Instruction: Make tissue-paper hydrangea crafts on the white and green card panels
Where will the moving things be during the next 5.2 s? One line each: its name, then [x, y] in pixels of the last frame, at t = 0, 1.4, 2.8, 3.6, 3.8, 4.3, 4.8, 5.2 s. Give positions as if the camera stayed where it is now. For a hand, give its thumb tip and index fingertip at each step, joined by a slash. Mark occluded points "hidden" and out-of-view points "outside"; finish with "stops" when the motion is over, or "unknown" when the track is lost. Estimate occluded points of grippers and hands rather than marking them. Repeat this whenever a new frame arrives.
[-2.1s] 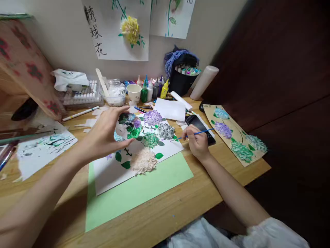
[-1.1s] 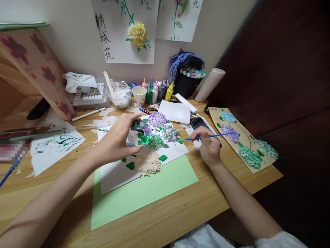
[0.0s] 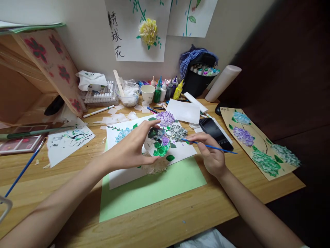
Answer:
small paint palette: [157, 142] [159, 143] [153, 134] stops
thin blue paintbrush: [204, 145] [210, 149] [228, 138] [198, 147] [200, 146] [197, 145] [197, 146] [208, 144]
left hand: [161, 158]/[165, 122] [163, 160]/[165, 125] [156, 148]/[157, 116] [154, 145]/[156, 114] [154, 145]/[156, 114] unknown
right hand: [199, 143]/[190, 141] [203, 147]/[194, 145] [220, 134]/[212, 141] [191, 146]/[186, 150] [192, 145]/[187, 149] [191, 145]/[185, 148] [191, 144]/[185, 150] [201, 142]/[191, 145]

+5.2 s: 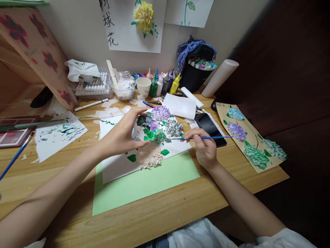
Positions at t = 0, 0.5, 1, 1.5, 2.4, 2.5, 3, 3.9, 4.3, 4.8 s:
small paint palette: [145, 128] [150, 132] [106, 99] [96, 94] [96, 94] [95, 94] [98, 95] [118, 117] [109, 111] [108, 111]
thin blue paintbrush: [202, 138] [193, 144] [174, 119] [151, 123] [151, 122] [151, 122] [152, 122] [171, 118] [162, 122] [146, 131]
left hand: [150, 141]/[152, 110] [152, 146]/[156, 114] [116, 113]/[104, 74] [109, 110]/[92, 66] [110, 111]/[93, 66] [111, 111]/[93, 66] [111, 111]/[96, 68] [123, 134]/[127, 93] [115, 127]/[115, 87] [112, 125]/[113, 86]
right hand: [195, 136]/[186, 140] [186, 143]/[176, 143] [166, 119]/[159, 123] [147, 123]/[144, 129] [147, 123]/[145, 128] [147, 122]/[145, 128] [148, 122]/[145, 128] [156, 115]/[147, 120] [153, 122]/[148, 134] [141, 132]/[140, 140]

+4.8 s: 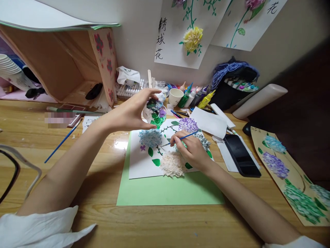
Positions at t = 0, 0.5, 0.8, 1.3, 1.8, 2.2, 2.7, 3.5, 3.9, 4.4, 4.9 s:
small paint palette: [155, 113] [155, 113] [154, 113] [155, 112] [155, 113] [155, 113] [158, 119] [160, 121] [148, 111] [143, 108] [144, 109]
thin blue paintbrush: [180, 138] [181, 139] [180, 139] [182, 139] [181, 139] [182, 138] [226, 122] [213, 125] [203, 129] [176, 151] [181, 149]
left hand: [154, 126]/[165, 93] [155, 126]/[165, 93] [154, 125]/[165, 92] [155, 126]/[166, 92] [155, 126]/[166, 92] [155, 126]/[166, 92] [156, 133]/[171, 100] [159, 135]/[173, 101] [148, 126]/[159, 92] [144, 123]/[154, 88] [145, 123]/[155, 88]
right hand: [176, 138]/[172, 145] [176, 139]/[172, 146] [175, 139]/[172, 145] [177, 138]/[173, 146] [176, 139]/[173, 147] [176, 139]/[172, 146] [218, 117]/[203, 120] [206, 120]/[193, 124] [198, 125]/[187, 131] [167, 151]/[159, 152] [173, 149]/[167, 153]

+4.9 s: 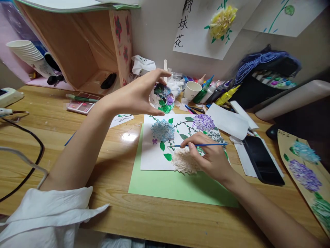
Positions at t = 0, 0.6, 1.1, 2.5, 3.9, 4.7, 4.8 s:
small paint palette: [162, 99] [162, 99] [162, 99] [172, 109] [104, 128] [113, 136] [113, 137]
thin blue paintbrush: [199, 145] [198, 146] [198, 146] outside [238, 136] [124, 129] [124, 129]
left hand: [163, 115]/[177, 77] [163, 115]/[176, 77] [164, 114]/[175, 77] [177, 121]/[187, 92] [109, 133]/[95, 112] [113, 147]/[104, 122] [112, 147]/[104, 121]
right hand: [189, 144]/[183, 148] [187, 147]/[181, 150] [188, 147]/[182, 151] outside/[295, 108] [215, 136]/[200, 136] [120, 127]/[120, 135] [121, 126]/[122, 135]

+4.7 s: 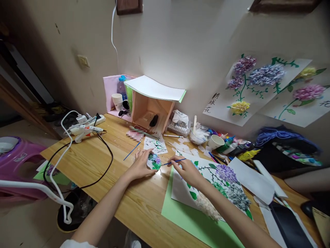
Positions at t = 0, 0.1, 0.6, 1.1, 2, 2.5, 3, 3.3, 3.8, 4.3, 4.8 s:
small paint palette: [154, 161] [153, 161] [149, 152] [142, 146] [146, 149] stops
thin blue paintbrush: [173, 162] [173, 162] [187, 146] [199, 130] [183, 119] [187, 123] [222, 125] [243, 133] [251, 151] [249, 152] [239, 153]
paint-stained white tissue: [180, 118] [180, 118] [180, 118] [180, 118] [180, 118] [180, 118] [181, 115] [188, 120] [220, 130] [216, 128] [212, 122]
left hand: [157, 170]/[154, 150] [157, 170]/[154, 150] [152, 158]/[147, 143] [147, 149]/[139, 138] [147, 149]/[143, 139] [166, 141]/[167, 139] [179, 110]/[176, 111] [191, 114]/[190, 115] [209, 125]/[218, 122] [231, 128]/[223, 125] [218, 122]/[211, 122]
right hand: [172, 160]/[168, 165] [173, 160]/[170, 165] [186, 145]/[180, 145] [197, 126]/[191, 126] [180, 117]/[178, 118] [185, 120]/[182, 117] [220, 126]/[213, 121] [244, 135]/[232, 128] [250, 155]/[245, 144] [251, 155]/[242, 152] [246, 159]/[233, 154]

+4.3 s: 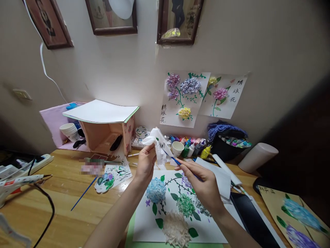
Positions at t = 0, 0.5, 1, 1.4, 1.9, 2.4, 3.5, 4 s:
thin blue paintbrush: [180, 165] [173, 170] [166, 169] [160, 172] [132, 190] [116, 184] hidden hidden
paint-stained white tissue: [157, 145] [147, 142] [154, 149] [149, 145] [127, 155] [80, 180] [148, 134] [155, 139]
left hand: [161, 145]/[160, 141] [145, 144]/[146, 143] [154, 151]/[154, 149] [148, 147]/[148, 145] [109, 150]/[111, 149] [71, 176]/[75, 178] [145, 127]/[144, 123] [142, 164]/[143, 164]
right hand: [182, 167]/[175, 166] [179, 174]/[170, 170] [170, 170]/[164, 173] [162, 172]/[160, 184] [141, 186]/[134, 194] [122, 188]/[123, 187] [214, 192]/[208, 189] [231, 197]/[224, 196]

